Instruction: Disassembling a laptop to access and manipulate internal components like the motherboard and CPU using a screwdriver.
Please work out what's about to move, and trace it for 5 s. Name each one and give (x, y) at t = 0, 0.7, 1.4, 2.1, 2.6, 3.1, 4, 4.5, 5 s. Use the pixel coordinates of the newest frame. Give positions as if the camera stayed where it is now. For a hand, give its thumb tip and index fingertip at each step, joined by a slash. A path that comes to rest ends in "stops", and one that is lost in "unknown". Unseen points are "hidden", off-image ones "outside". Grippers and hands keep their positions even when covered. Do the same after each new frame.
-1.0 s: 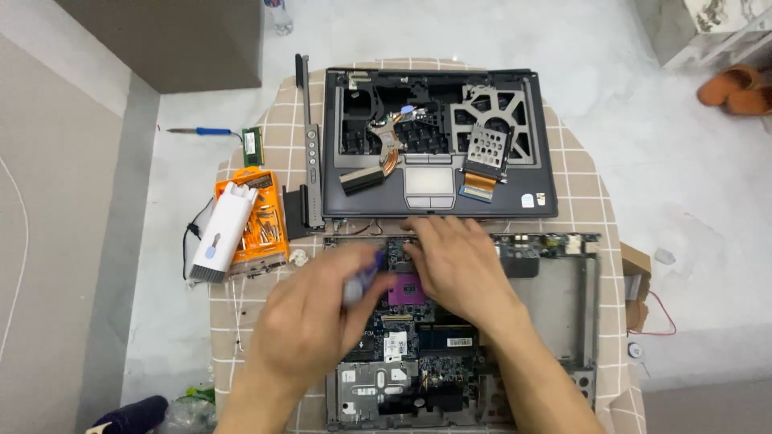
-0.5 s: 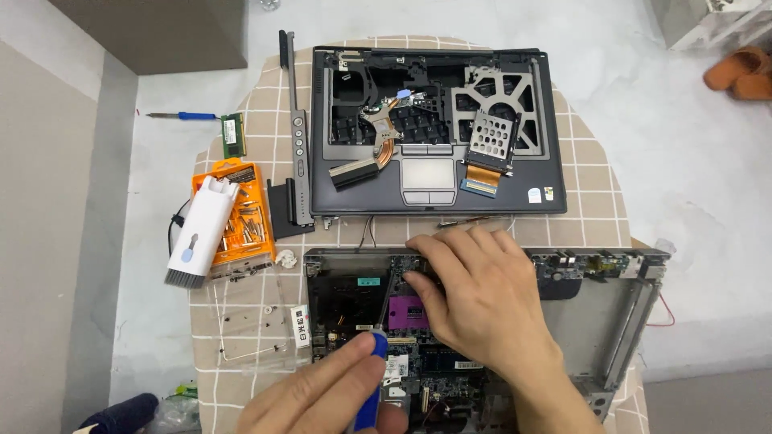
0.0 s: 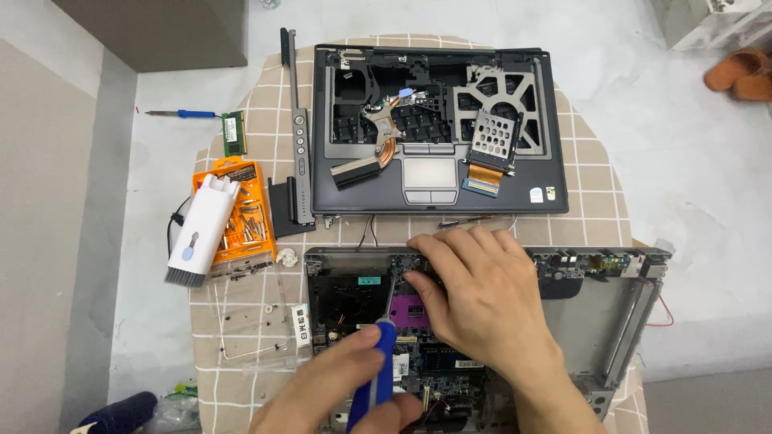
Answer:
blue-handled screwdriver: (384, 340) (392, 325) (354, 271) (320, 224) (269, 228) (287, 234) stops
laptop bottom chassis with motherboard: (476, 352) (480, 361) (469, 369) (461, 367) (457, 350) (461, 354) (466, 352) (457, 343) (466, 362)
left hand: (402, 411)/(381, 365) (391, 382)/(387, 353) (392, 323)/(386, 301) (336, 239)/(333, 225) (270, 256)/(258, 263) (344, 267)/(345, 248) (335, 259)/(344, 249) (363, 241)/(350, 231) (399, 359)/(392, 328)
right hand: (413, 271)/(417, 237) (416, 272)/(419, 238) (409, 278)/(414, 248) (428, 274)/(421, 242) (533, 243)/(520, 246) (518, 234)/(512, 229) (507, 234)/(508, 229) (507, 253)/(518, 239) outside/(454, 416)

